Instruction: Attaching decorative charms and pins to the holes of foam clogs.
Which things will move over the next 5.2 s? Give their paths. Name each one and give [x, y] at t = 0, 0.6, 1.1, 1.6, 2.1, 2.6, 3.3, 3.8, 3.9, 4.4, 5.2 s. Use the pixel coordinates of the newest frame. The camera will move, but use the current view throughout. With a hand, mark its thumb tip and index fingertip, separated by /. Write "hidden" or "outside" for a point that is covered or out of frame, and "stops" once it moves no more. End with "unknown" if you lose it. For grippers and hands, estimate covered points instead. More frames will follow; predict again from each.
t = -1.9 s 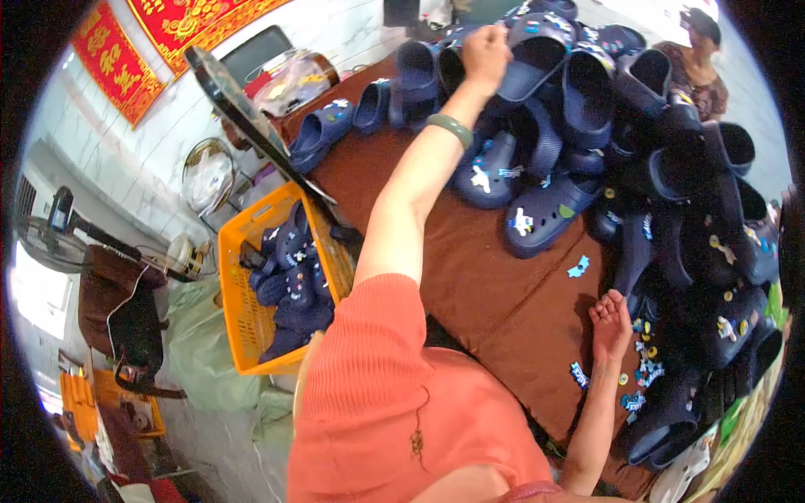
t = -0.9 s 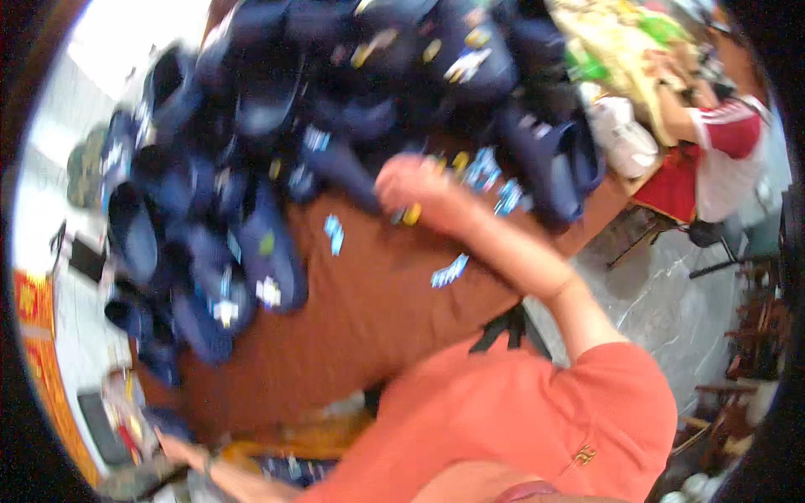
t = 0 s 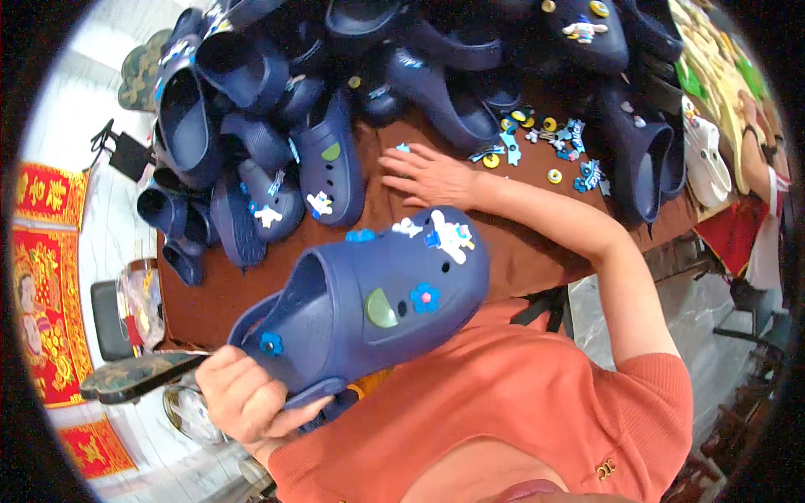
navy foam clog: [358, 306] [422, 237] stops
large white character charm with blue hat: [449, 235] [449, 235] [449, 235] [498, 201] [497, 201] [517, 157] [511, 157] stops
light blue banner charm: [402, 148] hidden hidden [513, 150] [513, 150] [513, 150] [513, 150] [513, 150] hidden hidden hidden
left hand: [319, 403]/[269, 401] [374, 310]/[334, 315] [427, 271]/[420, 241] [445, 216]/[456, 209] [447, 219]/[457, 210] [451, 220]/[461, 209] [453, 223]/[464, 209] [457, 231]/[466, 209] [457, 235]/[465, 210] [456, 236]/[463, 213] [453, 221]/[467, 205]
right hand: [406, 201]/[388, 178] [513, 182]/[495, 164] [503, 209]/[485, 161] [491, 226]/[476, 167] [489, 221]/[482, 178] [512, 167]/[514, 145] [459, 185]/[457, 179] [450, 196]/[438, 168] [441, 219]/[425, 186] [421, 191]/[438, 186] [492, 125]/[521, 134]

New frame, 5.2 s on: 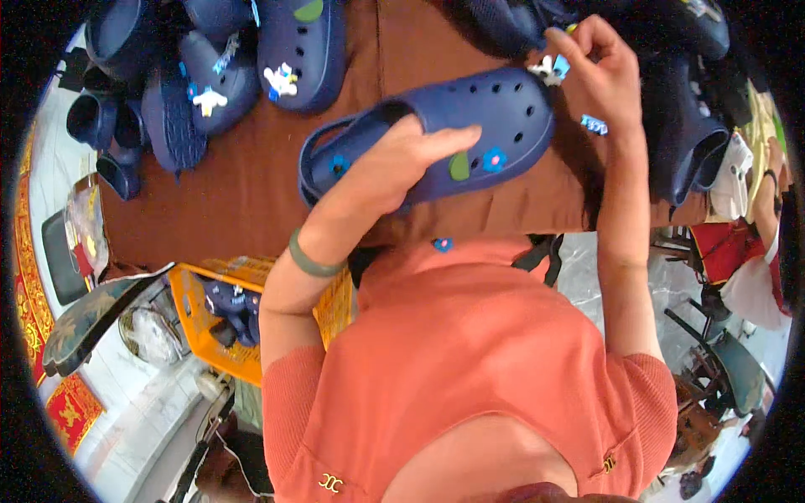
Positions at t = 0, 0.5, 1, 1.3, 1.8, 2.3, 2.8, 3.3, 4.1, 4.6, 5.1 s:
navy foam clog: [428, 141] [418, 145] [423, 139] [422, 138] [420, 132] [422, 127] [429, 122] [433, 121] [439, 122] [431, 125] [428, 128]
left hand: [481, 130]/[495, 111] [485, 137]/[500, 126] [473, 111]/[501, 112] [452, 92]/[492, 106] [445, 91]/[487, 103] [444, 80]/[491, 97] [443, 79]/[490, 101] [437, 83]/[487, 112] [422, 80]/[479, 104] [446, 111]/[459, 124] [459, 110]/[471, 110]
right hand: [549, 28]/[582, 52] [456, 255]/[445, 241] [578, 155]/[587, 141] [495, 184]/[490, 86] [483, 135]/[472, 87] [482, 143]/[481, 115] [448, 183]/[474, 161] [453, 195]/[483, 181] [470, 214]/[469, 206] [567, 92]/[578, 84] [551, 88]/[534, 63]

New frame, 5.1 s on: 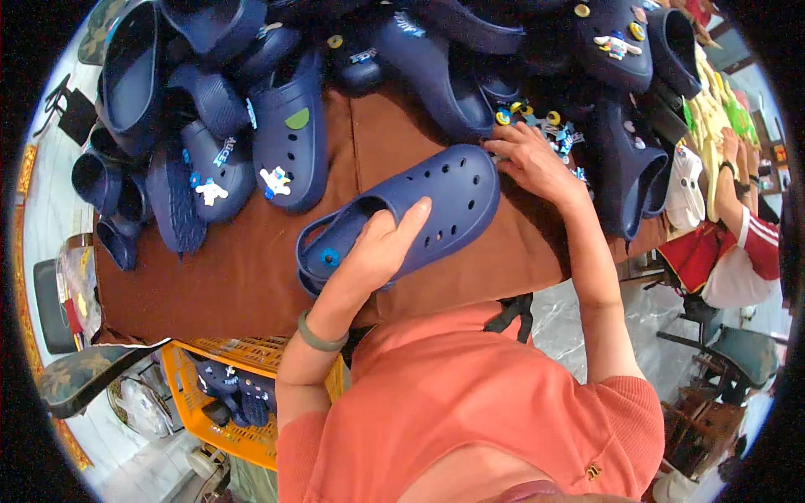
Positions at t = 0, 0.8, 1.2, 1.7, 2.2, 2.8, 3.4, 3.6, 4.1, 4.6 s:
large white character charm with blue hat: [498, 158] [497, 168] [485, 176] [471, 174] [466, 182] [465, 183] [471, 176] stops
left hand: [424, 203]/[434, 200] [422, 204]/[429, 212] [426, 202]/[433, 209] [427, 202]/[430, 211] [428, 199]/[433, 205] [430, 201]/[432, 206] [424, 202]/[427, 202] [417, 197]/[422, 214] [416, 200]/[421, 210] [415, 210]/[415, 203]
right hand: [503, 165]/[486, 146] [508, 159]/[500, 155] [498, 170]/[491, 155] [490, 170]/[486, 151] [487, 184]/[480, 168] [490, 202]/[480, 179] [520, 131]/[517, 126] [542, 125]/[539, 121] [518, 171]/[514, 152] [534, 175]/[534, 159]

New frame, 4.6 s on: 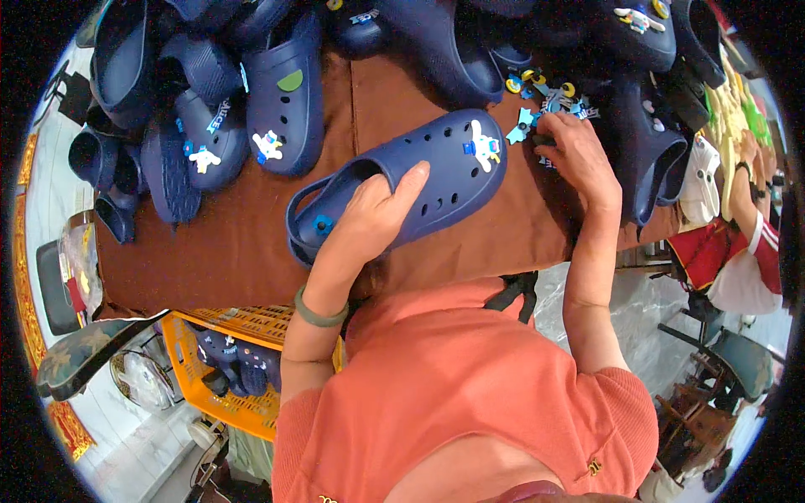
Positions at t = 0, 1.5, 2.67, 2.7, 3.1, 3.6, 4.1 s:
green semicircle charm: hidden [454, 201] [444, 186] [443, 188] [453, 195] stops
left hand: [414, 177]/[415, 169] [426, 174]/[424, 182] [411, 193]/[408, 178] [411, 194]/[404, 179] [444, 208]/[443, 165] [436, 205]/[424, 167] [442, 208]/[450, 170]
right hand: [545, 147]/[546, 131] [473, 212]/[470, 199] [453, 187]/[455, 167] [453, 188]/[455, 168] [459, 197]/[468, 188] [461, 182]/[454, 173] [453, 193]/[462, 184]

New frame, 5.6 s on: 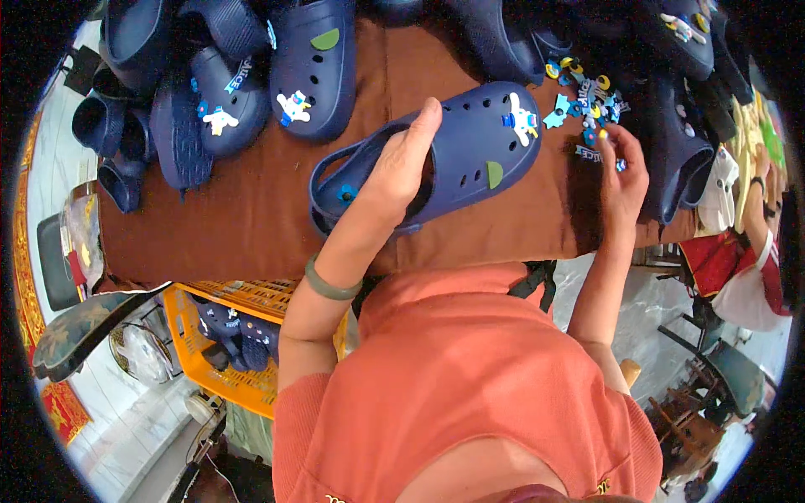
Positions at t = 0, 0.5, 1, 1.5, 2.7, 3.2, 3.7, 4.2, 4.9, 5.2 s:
navy foam clog: [428, 157] [420, 160] [415, 165] [417, 164] [422, 157] [417, 183] [422, 175] [416, 179] stops
round yellow charm: [602, 133] [502, 186] [468, 190] hidden [457, 178] [446, 217] stops
blue flower charm: hidden hidden hidden hidden hidden hidden [578, 108] [527, 114] [476, 129] [476, 129]
left hand: [427, 107]/[463, 123] [428, 99]/[479, 139] [444, 105]/[475, 147] [471, 169]/[445, 187] [470, 184]/[443, 178] [447, 222]/[424, 202] [449, 179]/[460, 154] [454, 189]/[457, 149] stops
right hand: [604, 139]/[606, 126] [528, 185]/[505, 162] [477, 200]/[481, 181] [472, 201]/[468, 187] [473, 194]/[475, 173] [607, 134]/[608, 127] [577, 118]/[582, 101] [532, 134]/[532, 102] [517, 153]/[490, 125] [506, 159]/[484, 133]

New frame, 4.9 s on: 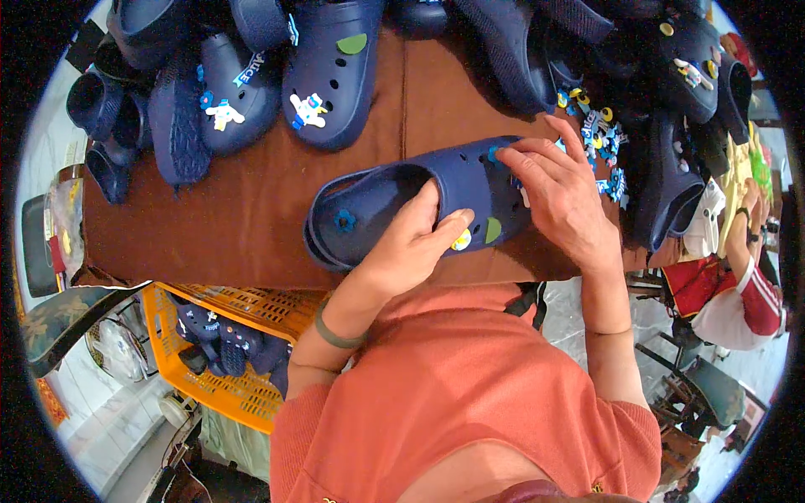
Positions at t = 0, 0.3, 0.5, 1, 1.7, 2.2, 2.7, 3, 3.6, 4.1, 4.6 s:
navy foam clog: [421, 204] [425, 201] [429, 199] [436, 200] [442, 198] [425, 200] [417, 207] stops
small white bunny charm: hidden hidden hidden hidden hidden [535, 157] [469, 153] [476, 166] [476, 172] [473, 169] [484, 174]
right hand: [527, 179]/[506, 151] [516, 185]/[499, 158] [511, 165]/[507, 148] [493, 168]/[497, 152] [585, 153]/[593, 153] [533, 171]/[532, 156] [474, 144]/[475, 135] [484, 157]/[482, 148] [484, 170]/[470, 157] [480, 168]/[477, 156] [487, 185]/[484, 167]

